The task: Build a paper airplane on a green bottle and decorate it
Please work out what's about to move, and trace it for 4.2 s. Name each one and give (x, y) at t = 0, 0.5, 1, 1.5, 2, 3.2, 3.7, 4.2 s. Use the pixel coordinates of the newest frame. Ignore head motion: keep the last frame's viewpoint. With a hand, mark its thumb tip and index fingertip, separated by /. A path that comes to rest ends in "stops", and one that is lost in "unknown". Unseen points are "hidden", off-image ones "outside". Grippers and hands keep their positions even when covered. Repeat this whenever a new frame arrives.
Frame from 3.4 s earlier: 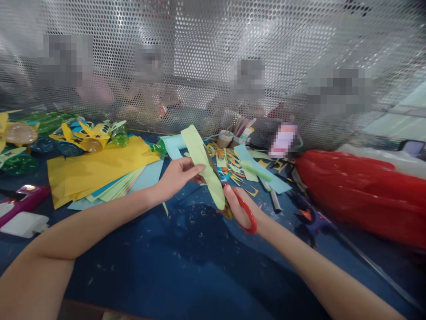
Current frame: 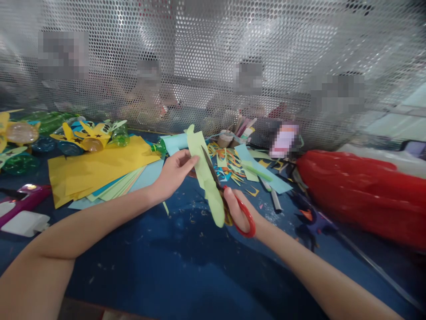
light green paper wing cutout: (206, 177) (210, 183) (211, 182) (211, 182) (211, 183) (203, 180) (196, 179) (193, 177)

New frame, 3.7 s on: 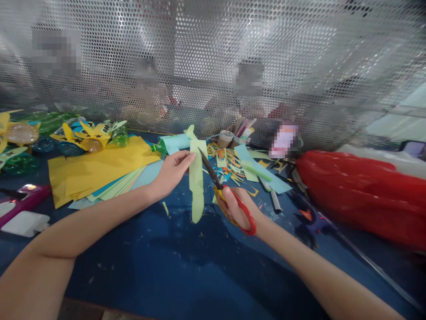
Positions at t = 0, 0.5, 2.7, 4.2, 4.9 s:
light green paper wing cutout: (196, 180) (193, 178) (194, 183) (184, 168) (182, 153)
left hand: (198, 154)/(197, 164) (196, 153)/(195, 164) (204, 165)/(195, 166) (205, 165)/(210, 176) (200, 159)/(194, 178)
right hand: (220, 185)/(230, 207) (219, 186)/(229, 207) (224, 178)/(225, 203) (232, 186)/(222, 209) (224, 186)/(226, 211)

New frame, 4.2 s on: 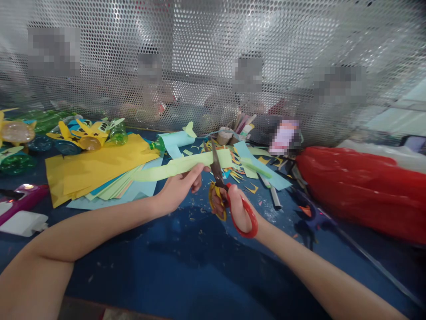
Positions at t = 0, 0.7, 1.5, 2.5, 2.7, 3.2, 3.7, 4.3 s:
light green paper wing cutout: (182, 165) (181, 150) (177, 145) (179, 140) (178, 132) (178, 133) (179, 134) (190, 140)
left hand: (203, 162)/(208, 173) (199, 156)/(193, 176) (198, 155)/(195, 172) (196, 152)/(190, 164) (190, 145)/(190, 156) (190, 144)/(189, 156) (190, 144)/(190, 156) (202, 154)/(202, 165)
right hand: (231, 183)/(221, 206) (223, 183)/(225, 208) (220, 183)/(225, 206) stops

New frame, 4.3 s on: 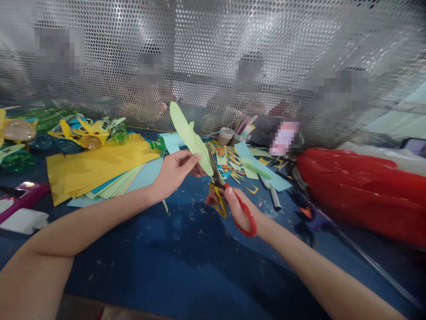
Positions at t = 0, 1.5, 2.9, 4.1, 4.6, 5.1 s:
light green paper wing cutout: (191, 140) (192, 140) (191, 140) (200, 154) stops
left hand: (203, 154)/(203, 165) (201, 154)/(201, 166) (198, 150)/(197, 157) (208, 163)/(203, 173) stops
right hand: (225, 186)/(215, 207) (223, 184)/(226, 208) (219, 183)/(228, 208) (222, 186)/(216, 208) (224, 185)/(221, 208) (224, 187)/(222, 206)

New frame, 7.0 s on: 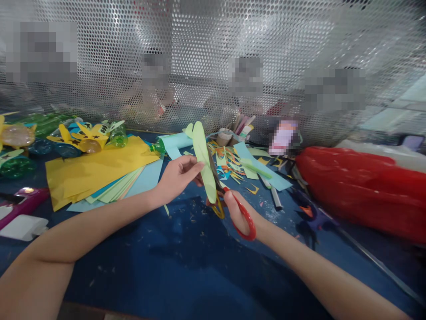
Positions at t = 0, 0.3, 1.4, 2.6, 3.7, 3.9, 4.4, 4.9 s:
left hand: (207, 163)/(202, 171) (208, 164)/(202, 172) (206, 163)/(202, 169) (205, 164)/(205, 172) (209, 166)/(206, 178) (210, 166)/(206, 180) (209, 166)/(206, 176) (207, 165)/(205, 175)

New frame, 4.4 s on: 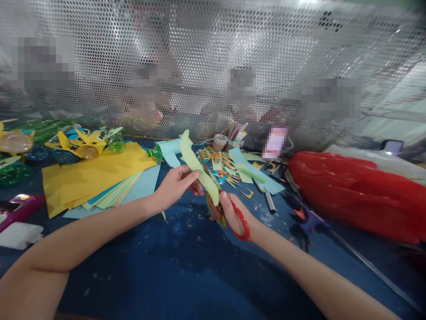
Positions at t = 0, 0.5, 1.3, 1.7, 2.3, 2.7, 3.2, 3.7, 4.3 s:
light green paper wing cutout: (199, 172) (200, 172) (196, 169) (195, 175) (199, 199) (194, 184) (196, 187) (201, 188) (215, 180)
scissors with red and yellow handles: (217, 196) (219, 195) (217, 195) (223, 182) (229, 169) (225, 174) (230, 176) stops
left hand: (204, 171)/(201, 181) (202, 170)/(200, 179) (202, 170)/(197, 179) (196, 168)/(191, 177) (198, 191)/(189, 199) (191, 180)/(192, 188) (197, 186)/(196, 196) (197, 185)/(195, 188) (196, 197)/(195, 185)
right hand: (217, 189)/(218, 211) (214, 190)/(219, 213) (211, 191)/(221, 213) (215, 179)/(222, 199) (230, 175)/(231, 172) (228, 176)/(230, 173) (205, 203)/(197, 203) (213, 194)/(208, 199) (218, 185)/(214, 180)

